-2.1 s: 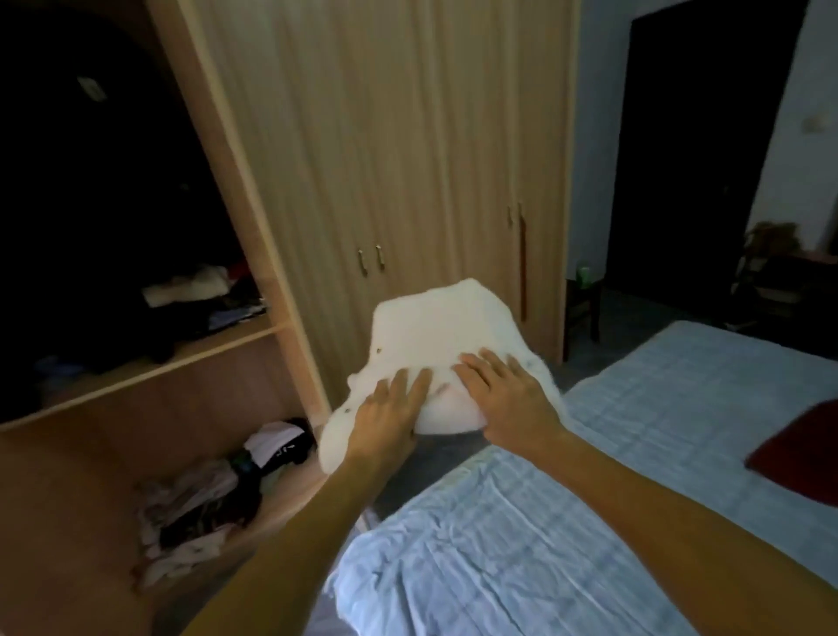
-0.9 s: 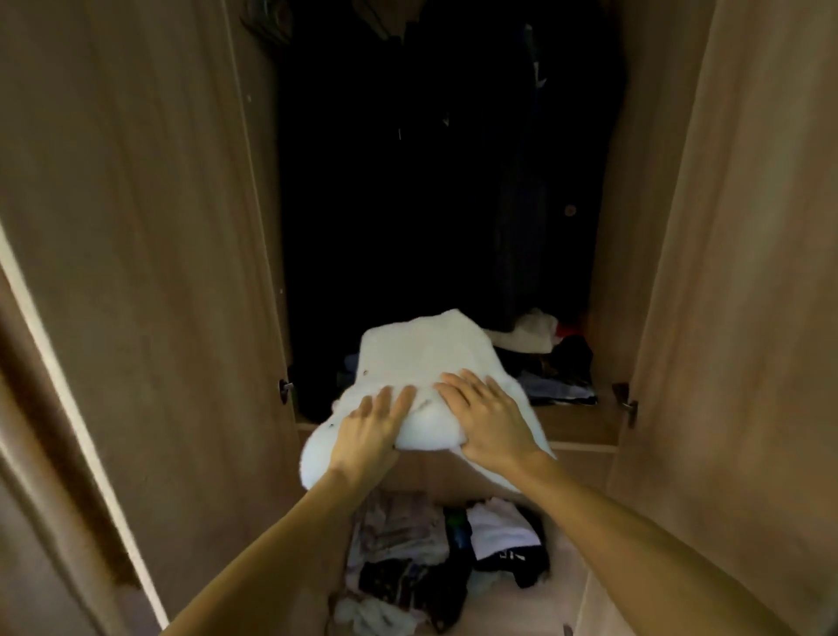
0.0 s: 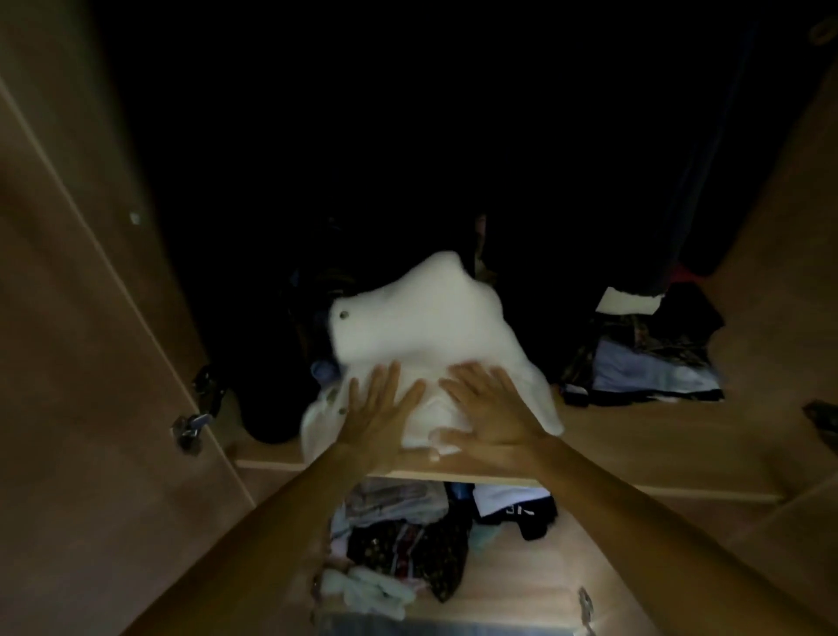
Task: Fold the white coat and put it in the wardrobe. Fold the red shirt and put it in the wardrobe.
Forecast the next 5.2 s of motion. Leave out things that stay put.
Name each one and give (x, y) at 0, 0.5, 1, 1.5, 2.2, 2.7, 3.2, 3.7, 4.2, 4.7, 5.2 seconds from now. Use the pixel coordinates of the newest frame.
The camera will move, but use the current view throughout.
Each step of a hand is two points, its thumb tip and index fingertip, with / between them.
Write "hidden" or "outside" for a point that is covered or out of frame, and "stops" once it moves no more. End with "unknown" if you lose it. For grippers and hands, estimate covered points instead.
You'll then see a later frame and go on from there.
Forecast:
folded white coat: (422, 348) (422, 335) (448, 371) (448, 371) (448, 371) hidden hidden hidden hidden hidden hidden
right hand: (433, 429)/(447, 384) (419, 372)/(437, 332) (491, 430)/(492, 371) (742, 604)/(709, 522) unknown

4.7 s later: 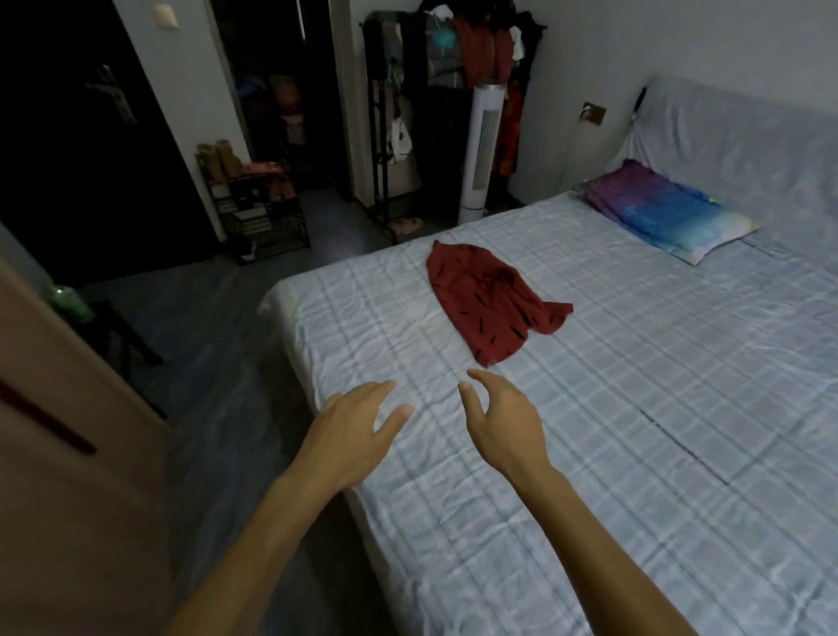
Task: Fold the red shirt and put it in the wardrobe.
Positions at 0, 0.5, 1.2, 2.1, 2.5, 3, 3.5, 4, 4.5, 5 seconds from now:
red shirt with black dashes: (487, 300) (487, 300) (487, 300) (480, 294) (463, 299) (451, 298) (453, 317) (456, 302) (459, 266) (460, 239)
left hand: (408, 404)/(393, 378) (328, 291)/(337, 280) (419, 273)/(424, 267) (456, 318)/(465, 315) (412, 348)/(418, 355) (438, 299)/(441, 303) (481, 291)/(487, 270) (472, 283)/(478, 275) (472, 206)/(478, 201) (472, 142)/(481, 139)
right hand: (462, 382)/(469, 367) (383, 296)/(400, 296) (453, 288)/(461, 295) (454, 314)/(465, 319) (451, 308)/(461, 311) (455, 302)/(465, 305) (463, 293)/(471, 298) (485, 284)/(495, 286) (490, 201)/(504, 201) (489, 161)/(484, 171)

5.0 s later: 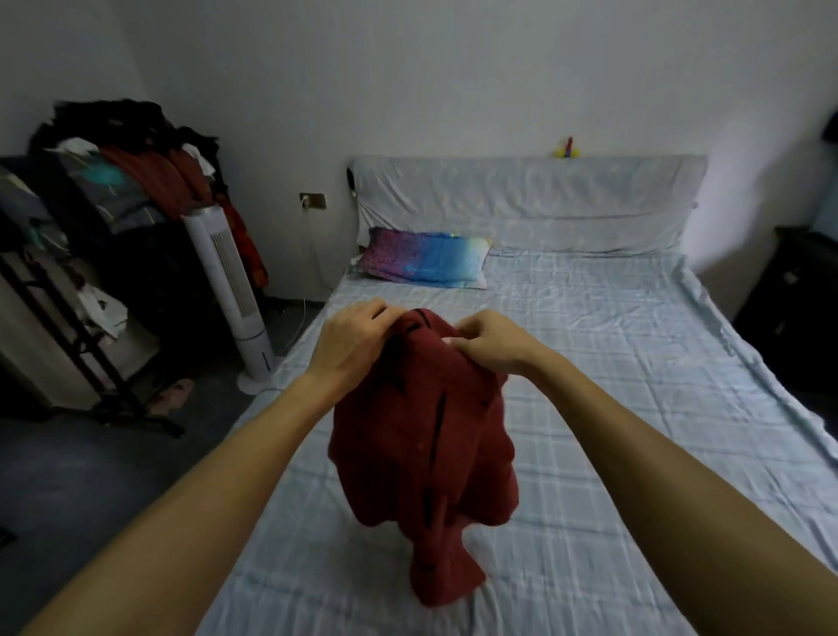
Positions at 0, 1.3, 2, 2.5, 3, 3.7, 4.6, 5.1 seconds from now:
red shirt with black dashes: (424, 439) (472, 508) (465, 522) (469, 553) (472, 547) (454, 512) (501, 381) (486, 391)
left hand: (396, 323)/(399, 312) (483, 380)/(486, 380) (501, 386)/(508, 371) (467, 479)/(452, 458) (453, 445)/(474, 429) (453, 371)/(476, 353) (435, 252)/(445, 251) (432, 275)/(430, 271)
right hand: (443, 338)/(448, 354) (566, 342)/(566, 314) (499, 455)/(496, 461) (540, 439)/(539, 458) (575, 500)/(583, 536) (489, 381)/(481, 374) (555, 267)/(567, 256) (558, 253)/(583, 254)

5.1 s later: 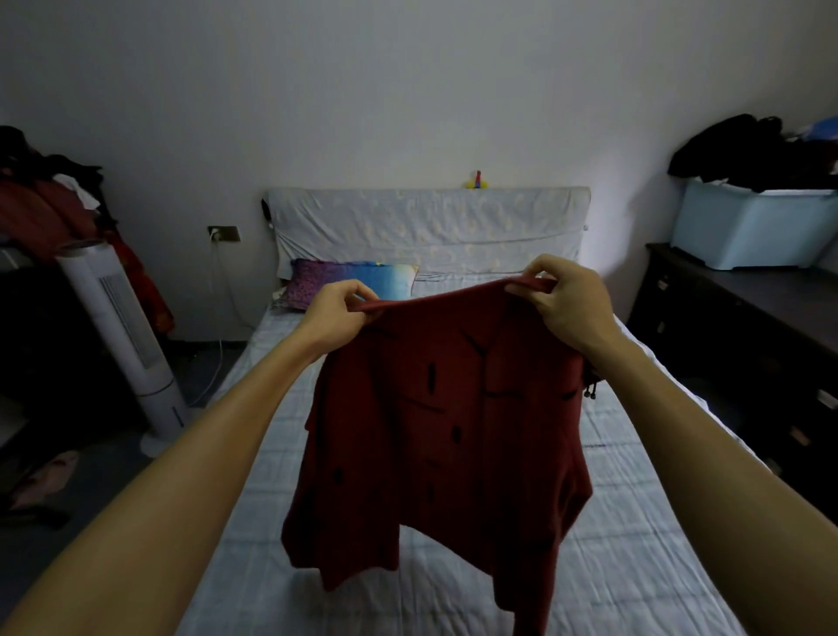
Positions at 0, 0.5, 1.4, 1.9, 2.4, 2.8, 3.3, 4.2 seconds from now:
red shirt with black dashes: (448, 426) (454, 442) (439, 462) (449, 421) (511, 453) (505, 463) (476, 425) (500, 453)
left hand: (381, 313)/(379, 309) (438, 323)/(455, 318) (449, 296)/(465, 289) (456, 302)/(456, 285) (470, 410)/(477, 413) (476, 416)/(479, 419) (424, 371)/(432, 369) (446, 414)/(444, 367)
right hand: (505, 285)/(526, 285) (500, 285)/(499, 295) (461, 312)/(451, 307) (467, 248)/(457, 243) (512, 268)/(501, 261) (538, 272)/(523, 264) (565, 264)/(552, 260) (502, 282)/(491, 275)

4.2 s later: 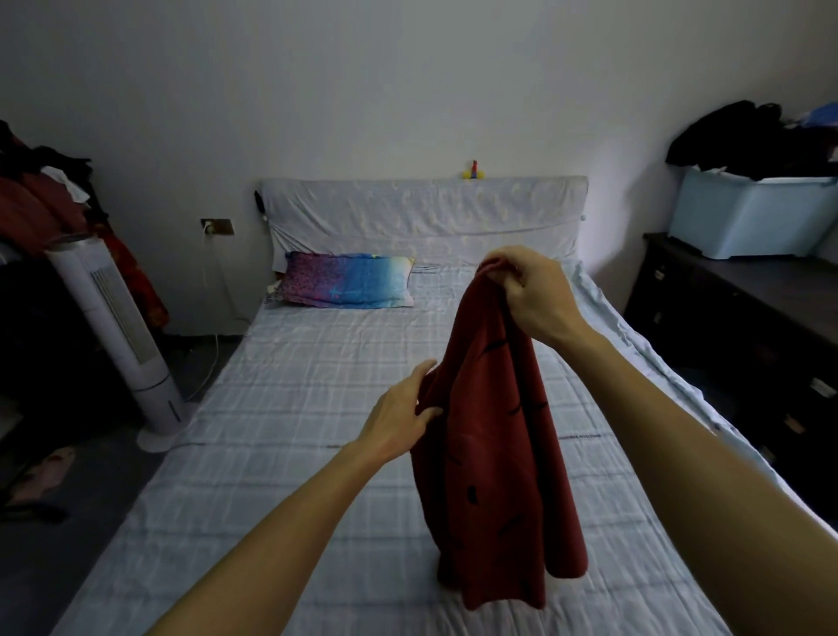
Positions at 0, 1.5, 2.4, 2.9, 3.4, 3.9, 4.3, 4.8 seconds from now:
red shirt with black dashes: (492, 446) (469, 450) (389, 409) (378, 427) (404, 442) (406, 454) (424, 478) (401, 506)
left hand: (439, 407)/(437, 360) (412, 363)/(414, 369) (368, 260)/(360, 274) (347, 273)/(340, 288) (382, 288)/(378, 306) (321, 328)/(327, 331) (352, 349)/(355, 355) (383, 364)/(391, 371)
right hand: (494, 272)/(483, 266) (520, 303)/(506, 301) (453, 317)/(434, 303) (457, 295)/(457, 293) (406, 452)/(458, 426) (491, 453)/(487, 455) (536, 477)/(514, 423) (424, 433)/(412, 425)

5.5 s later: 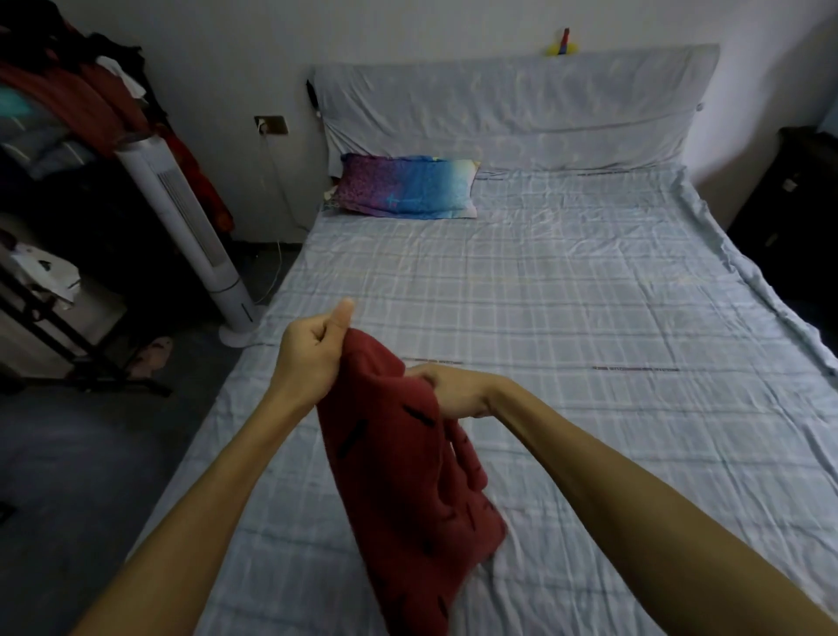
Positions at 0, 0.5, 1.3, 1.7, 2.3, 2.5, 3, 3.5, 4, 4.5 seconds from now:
red shirt with black dashes: (403, 479) (356, 514) (343, 605) outside outside outside (280, 567) (354, 393) (417, 407) (452, 365)
left hand: (349, 301)/(334, 350) (358, 379)/(310, 413) (322, 595)/(280, 597) (263, 629)/outside outside outside (196, 501)/(161, 533) (137, 179)/(166, 236) (214, 125)/(237, 180) (322, 188)/(330, 241)
right hand: (410, 405)/(399, 408) (367, 480)/(334, 473) (397, 483)/(374, 476) (317, 582)/(313, 566) (264, 609)/(275, 585) (292, 610)/(280, 605) (394, 488)/(377, 455) (506, 351)/(489, 332) (561, 319)/(535, 291) (593, 280)/(555, 236)

